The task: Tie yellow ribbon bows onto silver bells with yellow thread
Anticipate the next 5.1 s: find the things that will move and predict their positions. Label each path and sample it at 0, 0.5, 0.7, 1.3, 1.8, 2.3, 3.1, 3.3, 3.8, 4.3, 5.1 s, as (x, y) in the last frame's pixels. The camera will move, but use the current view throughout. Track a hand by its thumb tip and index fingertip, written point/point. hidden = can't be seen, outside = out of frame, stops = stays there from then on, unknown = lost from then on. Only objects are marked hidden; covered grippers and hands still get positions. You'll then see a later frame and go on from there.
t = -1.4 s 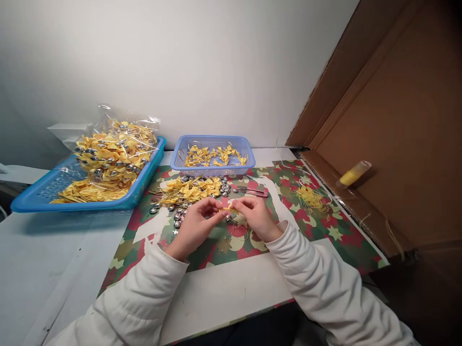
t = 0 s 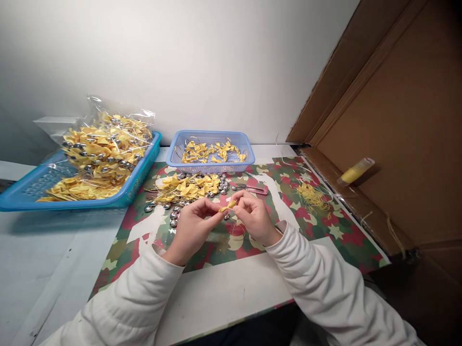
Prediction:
yellow ribbon bow with silver bell: (228, 208) (228, 208) (228, 209) (227, 211) (226, 212) (222, 204) (228, 217) (231, 212) (233, 218) (229, 211) (233, 230)
needle with yellow thread: (235, 207) (235, 207) (234, 207) (231, 207) (230, 209) (224, 211) (229, 208) (235, 197) (317, 180) (236, 211) (279, 173)
left hand: (229, 211)/(220, 215) (229, 211)/(221, 215) (229, 211)/(221, 215) (224, 213)/(220, 218) (223, 214)/(220, 219) (218, 208)/(216, 212) (226, 217)/(226, 227) (223, 215)/(223, 225) (224, 218)/(222, 226) (229, 213)/(229, 212) (224, 230)/(227, 236)
right hand: (232, 208)/(241, 219) (232, 208)/(242, 219) (232, 208)/(242, 219) (230, 209)/(241, 219) (231, 208)/(236, 221) (223, 214)/(227, 213) (227, 208)/(228, 212) (237, 195)/(236, 202) (353, 156)/(344, 168) (234, 210)/(233, 205) (286, 159)/(282, 160)

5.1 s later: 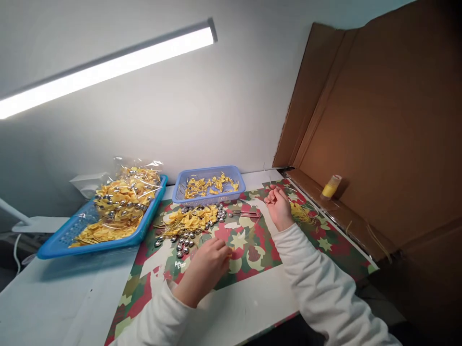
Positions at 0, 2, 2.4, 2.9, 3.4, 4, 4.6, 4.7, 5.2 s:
yellow ribbon bow with silver bell: (232, 253) hidden (244, 263) stops
needle with yellow thread: (267, 197) hidden (227, 215) (236, 219) (232, 229) (229, 234) stops
left hand: (225, 255)/(229, 260) (190, 211)/(191, 212) (222, 218)/(222, 219) (223, 232)/(223, 226) (226, 232)/(224, 231) (227, 232)/(221, 234) stops
right hand: (270, 184)/(267, 186) outside (231, 221)/(232, 222) (248, 213)/(243, 212) (238, 220)/(238, 220) (234, 228)/(236, 228) (234, 227)/(235, 229) (234, 228)/(235, 229) (229, 234)/(232, 232)

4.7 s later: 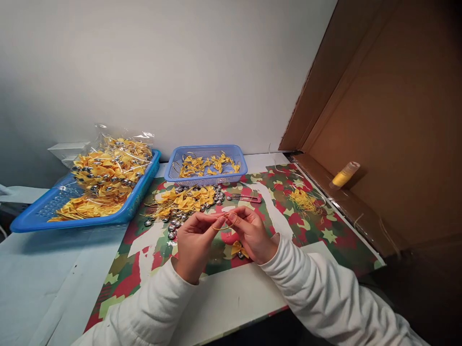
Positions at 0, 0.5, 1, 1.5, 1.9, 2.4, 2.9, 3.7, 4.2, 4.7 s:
yellow ribbon bow with silver bell: (239, 251) (239, 251) (239, 251) (239, 251) (239, 251) (239, 251) (239, 251) (239, 251) (246, 252) (247, 245)
needle with yellow thread: (224, 222) (224, 221) (222, 223) (226, 224) (226, 221) (225, 221) (225, 221) (235, 225) (233, 224) (238, 219)
left hand: (225, 220)/(217, 222) (225, 220)/(218, 221) (225, 222)/(219, 221) (227, 224)/(228, 221) (224, 222)/(227, 221) (224, 222)/(226, 219) (224, 221)/(226, 221) (237, 245)/(236, 241) (238, 248)/(242, 244) (238, 245)/(236, 250)
right hand: (230, 214)/(232, 215) (225, 220)/(228, 218) (230, 222)/(225, 226) (233, 221)/(228, 226) (232, 218)/(225, 219) (231, 216)/(225, 221) (230, 218)/(227, 221) (236, 214)/(240, 224) stops

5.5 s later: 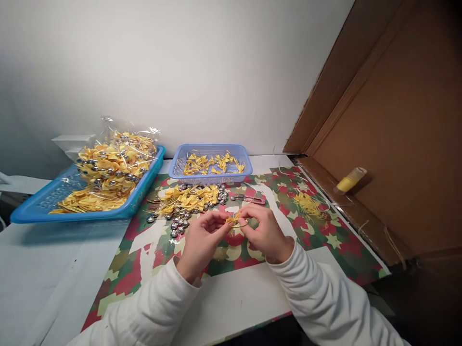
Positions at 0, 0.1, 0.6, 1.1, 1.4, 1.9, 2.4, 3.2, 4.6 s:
yellow ribbon bow with silver bell: (233, 221) (233, 221) (232, 220) (233, 218) (234, 228) (231, 227) (232, 228) (231, 241) (206, 209)
needle with yellow thread: (238, 224) (237, 225) (234, 224) (236, 218) (237, 225) (235, 221) (278, 203) (290, 201) (280, 229)
left hand: (237, 223)/(231, 220) (237, 223)/(231, 220) (237, 223)/(231, 220) (231, 224)/(224, 223) (232, 230)/(224, 227) (231, 224)/(217, 223) (226, 227)/(219, 225) (220, 241)/(220, 240) (208, 207)/(194, 209)
right hand: (240, 218)/(241, 227) (240, 218)/(241, 227) (239, 221)/(239, 230) (234, 223)/(230, 225) (237, 223)/(240, 235) (235, 220)/(238, 228) (306, 189)/(301, 193) (308, 179)/(313, 179) (336, 210)/(335, 223)

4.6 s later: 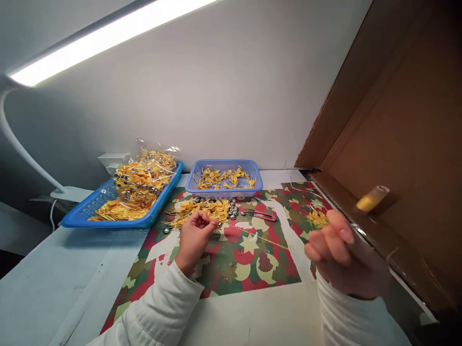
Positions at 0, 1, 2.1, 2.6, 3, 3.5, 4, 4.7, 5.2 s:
yellow ribbon bow with silver bell: (217, 223) (238, 269) (233, 232) (234, 234) (235, 237) stops
needle with yellow thread: (289, 249) (246, 228) (238, 237) (238, 239) (226, 232) (221, 238) (222, 239) stops
left hand: (219, 221)/(206, 222) (237, 260)/(222, 246) (230, 230)/(215, 236) (229, 233)/(221, 236) (231, 236)/(226, 238) (231, 235)/(225, 237) (234, 237)/(220, 237) (235, 237)/(221, 240) (235, 236)/(217, 243)
right hand: (347, 234)/(348, 248) (252, 226)/(249, 229) (243, 244)/(239, 246) (245, 244)/(241, 248) (245, 244)/(242, 250) (248, 242)/(243, 250) (248, 242)/(242, 249) stops

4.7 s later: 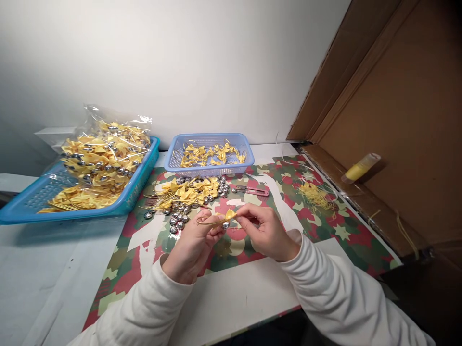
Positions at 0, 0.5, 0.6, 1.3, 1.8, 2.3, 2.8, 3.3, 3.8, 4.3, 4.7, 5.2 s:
needle with yellow thread: (214, 222) (213, 223) (214, 223) (217, 220) (216, 219) (216, 213) (216, 215) (218, 217) (220, 218) (222, 216) (224, 213) (234, 211)
left hand: (226, 217)/(211, 221) (226, 216)/(207, 224) (226, 216)/(207, 224) (227, 215)/(205, 224) (227, 217)/(203, 225) (225, 215)/(215, 219) (226, 217)/(215, 220) (229, 217)/(207, 226) (229, 216)/(206, 227) (229, 216)/(203, 225) (221, 216)/(199, 223) (231, 216)/(208, 221)
right hand: (238, 218)/(234, 223) (241, 218)/(235, 225) (241, 218)/(235, 225) (237, 216)/(233, 221) (233, 217)/(230, 221) (235, 215)/(233, 218) (240, 216)/(233, 221) (240, 218)/(233, 224) (236, 218)/(233, 223) (231, 216)/(231, 222) (230, 220)/(225, 216) (236, 215)/(230, 217)

